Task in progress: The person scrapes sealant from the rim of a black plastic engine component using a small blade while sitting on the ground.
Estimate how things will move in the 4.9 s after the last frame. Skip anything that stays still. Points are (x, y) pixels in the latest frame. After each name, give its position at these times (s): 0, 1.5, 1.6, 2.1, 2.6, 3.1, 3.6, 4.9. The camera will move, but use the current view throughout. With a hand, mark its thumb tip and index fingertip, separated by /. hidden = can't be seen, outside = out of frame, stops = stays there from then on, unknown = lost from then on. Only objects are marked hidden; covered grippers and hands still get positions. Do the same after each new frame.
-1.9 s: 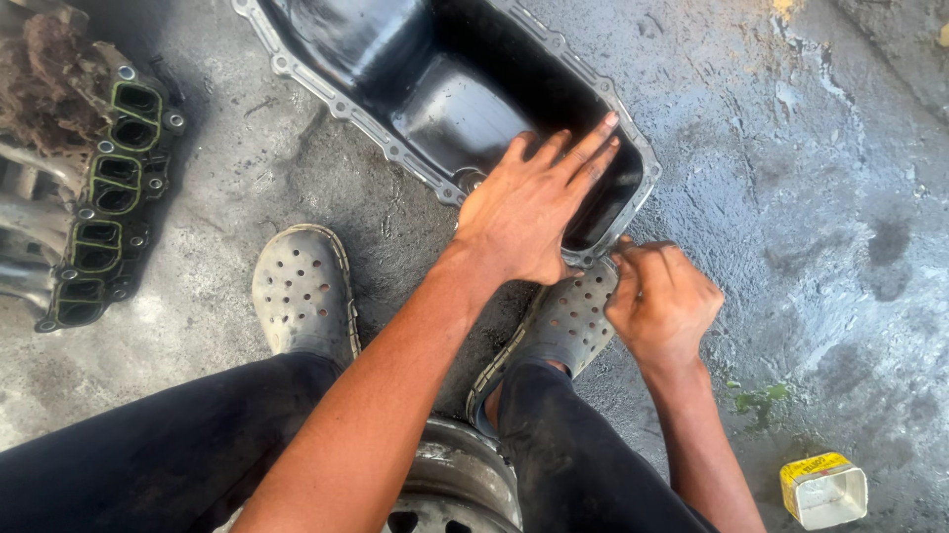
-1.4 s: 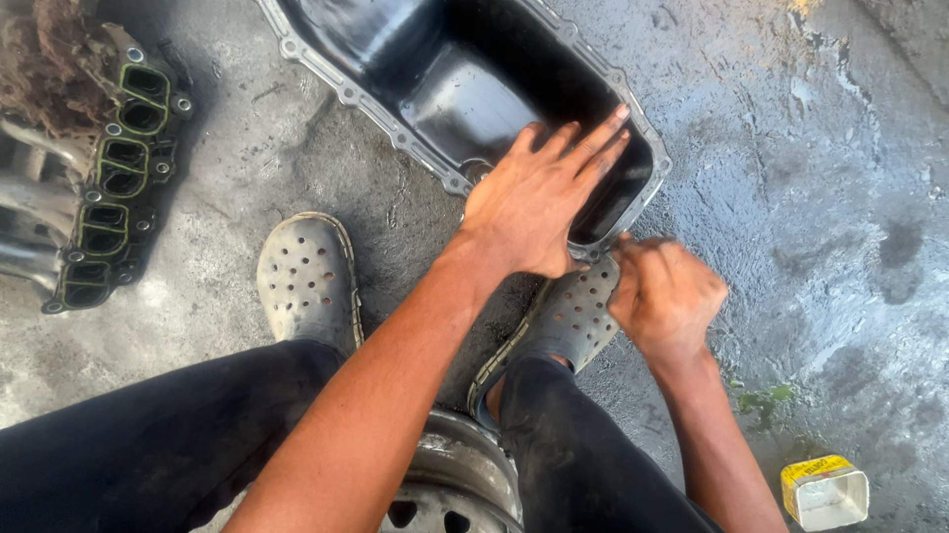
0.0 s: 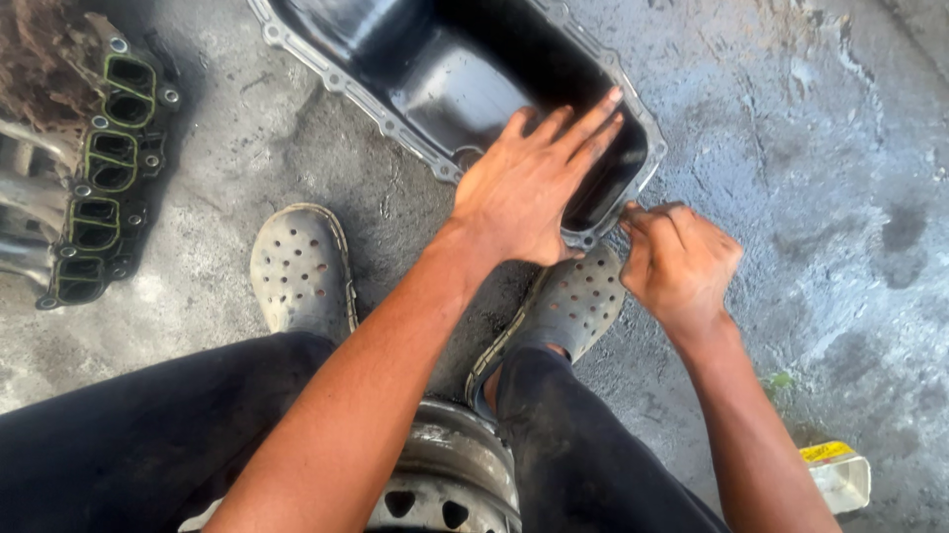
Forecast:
small scraper blade: (624, 213) (632, 208) (630, 205) (639, 188) (635, 198) (633, 190) (658, 170) (666, 158)
right hand: (632, 222)/(631, 233) (643, 208)/(645, 230) (651, 205)/(641, 217) (647, 193)/(647, 208) (645, 207)/(642, 218) (655, 184)/(643, 187) (665, 172)/(669, 181) (691, 149)/(683, 155)

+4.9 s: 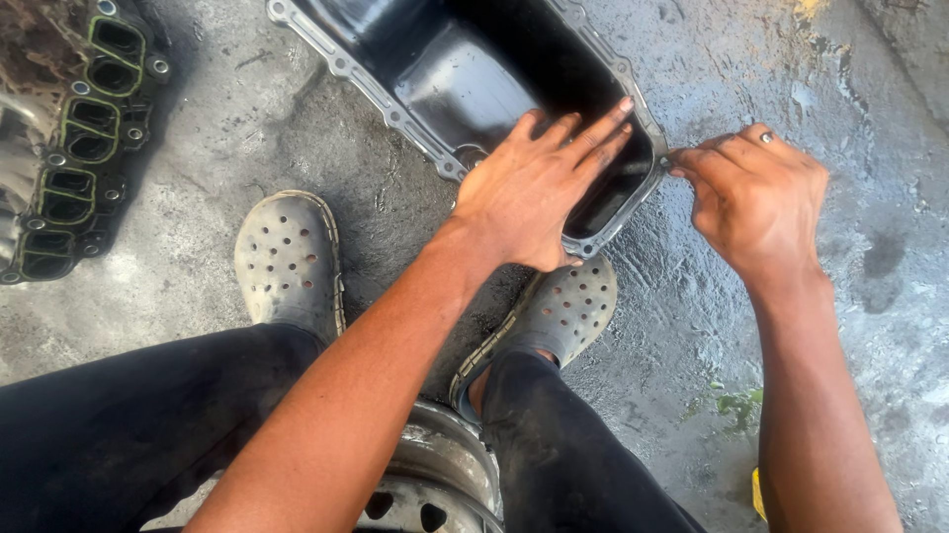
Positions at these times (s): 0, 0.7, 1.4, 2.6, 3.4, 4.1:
black oil pan: (469, 78) (467, 81) (462, 79) (462, 79) (450, 70) (457, 78)
small scraper blade: (669, 167) (665, 168) (661, 171) (646, 195) (647, 153) (654, 178)
right hand: (694, 160)/(686, 166) (689, 160)/(680, 166) (687, 167)/(672, 168) (672, 180)/(661, 170) (681, 183)/(663, 164) (677, 177)/(666, 163)

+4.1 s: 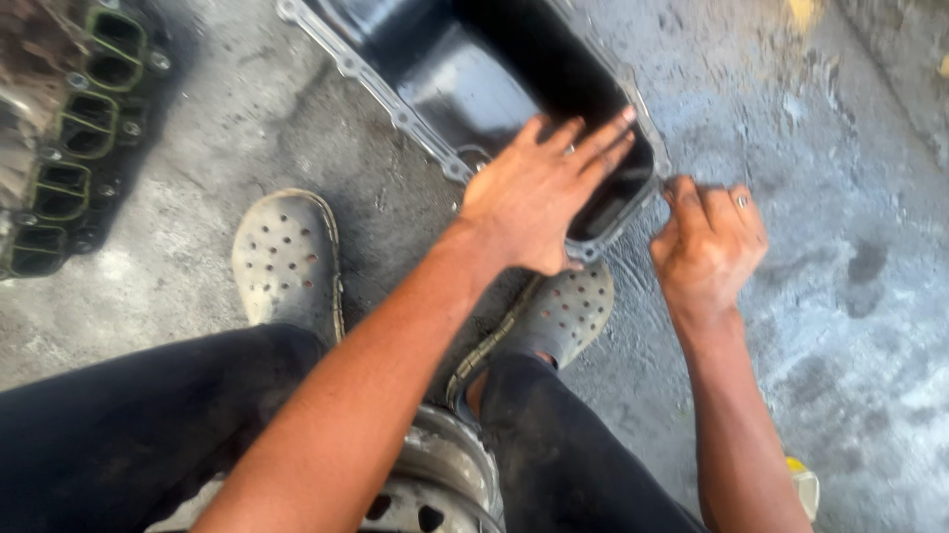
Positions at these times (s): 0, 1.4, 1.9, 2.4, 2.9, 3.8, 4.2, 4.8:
black oil pan: (473, 80) (488, 76) (490, 75) (489, 69) (485, 68) outside (446, 4) (530, 3)
small scraper blade: (663, 190) (668, 180) (669, 175) (661, 187) (666, 169) (922, 249) (945, 204) outside
left hand: (551, 267)/(622, 140) (555, 270)/(623, 135) (553, 263)/(623, 133) (553, 268)/(623, 133) (557, 267)/(621, 129) (596, 254)/(556, 209) (510, 315)/(502, 281) (537, 308)/(518, 294)
right hand: (685, 190)/(676, 175) (690, 169)/(683, 172) (694, 180)/(683, 170) (688, 176)/(671, 183) (687, 182)/(679, 172) outside outside (882, 192)/(882, 185)

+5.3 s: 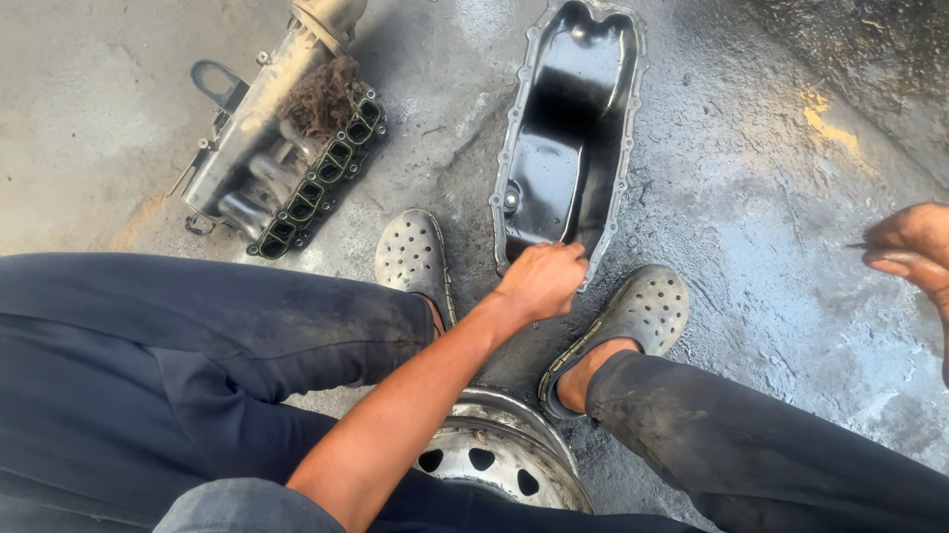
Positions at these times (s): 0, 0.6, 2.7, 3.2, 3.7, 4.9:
black oil pan: (566, 142) (565, 121) (580, 147) (584, 142) (496, 30) (487, 40)
small scraper blade: (857, 246) (860, 222) hidden hidden hidden (499, 57)

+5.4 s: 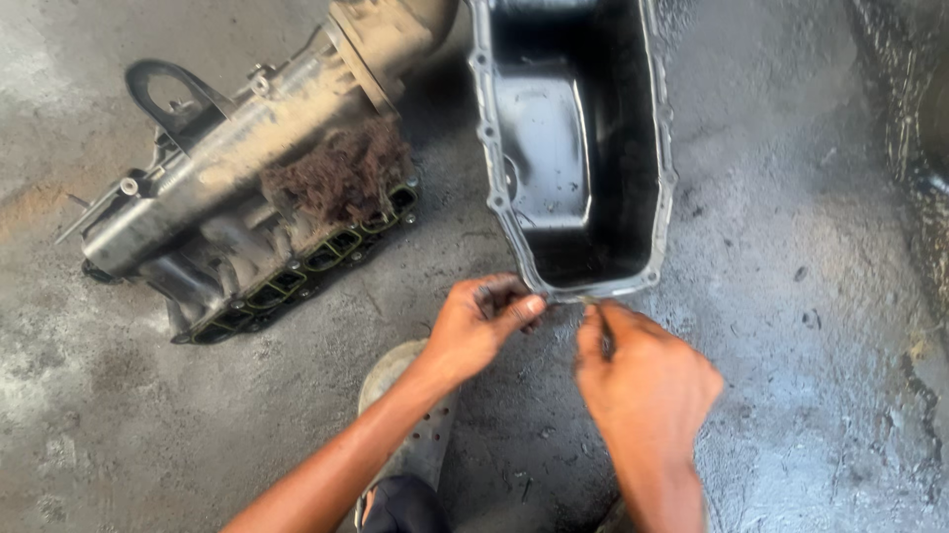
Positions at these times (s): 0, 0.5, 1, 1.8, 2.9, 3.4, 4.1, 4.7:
black oil pan: (569, 126) (591, 117) (602, 118) (604, 124) (604, 129) (594, 133) stops
small scraper blade: (590, 303) (564, 301) (578, 301) (594, 305) (597, 299) (565, 308) (637, 294) (687, 290)
right hand: (597, 309)/(606, 308) (574, 305)/(587, 301) (578, 311)/(589, 307) (575, 315)/(593, 311) (580, 306)/(591, 312) (583, 308)/(596, 311) (623, 302)/(638, 302) (685, 294)/(693, 294)

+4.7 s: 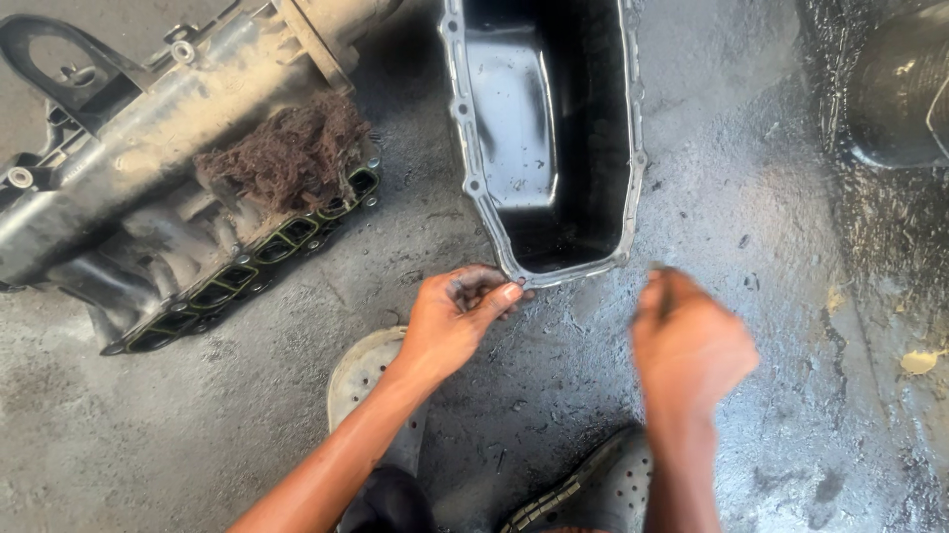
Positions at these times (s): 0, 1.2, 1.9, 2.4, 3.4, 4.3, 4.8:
black oil pan: (546, 101) (553, 130) (544, 138) (548, 140) (522, 132) (533, 131) (534, 134)
small scraper blade: (655, 269) (651, 283) (551, 330) (622, 312) (601, 250) (559, 247) (541, 260)
left hand: (513, 294)/(516, 293) (494, 303)/(499, 301) (492, 309)/(495, 312) (517, 305)/(502, 311) (483, 270)/(428, 232) (452, 261)/(415, 201) (453, 257)/(418, 202)
right hand: (656, 274)/(659, 272) (651, 290)/(635, 297) (554, 327)/(563, 325) (622, 320)/(612, 317) (607, 252)/(613, 239) (569, 248)/(568, 242) (546, 260)/(544, 253)

